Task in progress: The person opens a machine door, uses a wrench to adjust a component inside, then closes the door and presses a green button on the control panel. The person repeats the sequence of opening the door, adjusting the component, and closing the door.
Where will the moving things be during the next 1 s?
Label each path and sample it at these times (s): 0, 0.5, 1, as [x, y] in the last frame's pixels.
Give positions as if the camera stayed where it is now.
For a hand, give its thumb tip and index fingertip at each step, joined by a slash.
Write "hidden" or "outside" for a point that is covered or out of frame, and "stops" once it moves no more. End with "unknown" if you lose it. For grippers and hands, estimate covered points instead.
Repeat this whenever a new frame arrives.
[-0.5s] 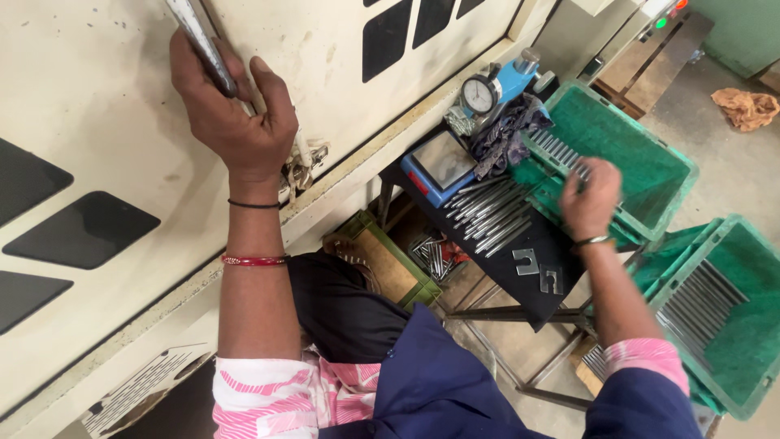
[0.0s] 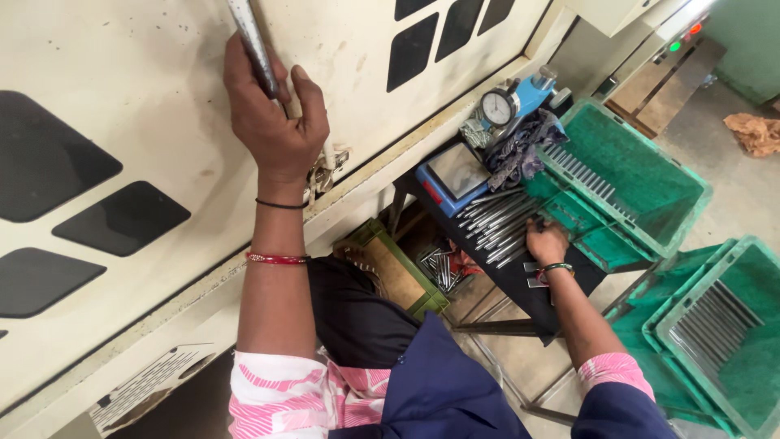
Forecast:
shiny steel rod: [541, 224] [534, 235] [413, 187]
left hand: [300, 69]/[243, 30] [299, 73]/[251, 33] [288, 66]/[227, 14]
right hand: [527, 216]/[542, 221] [568, 214]/[550, 217] [426, 127]/[407, 137]

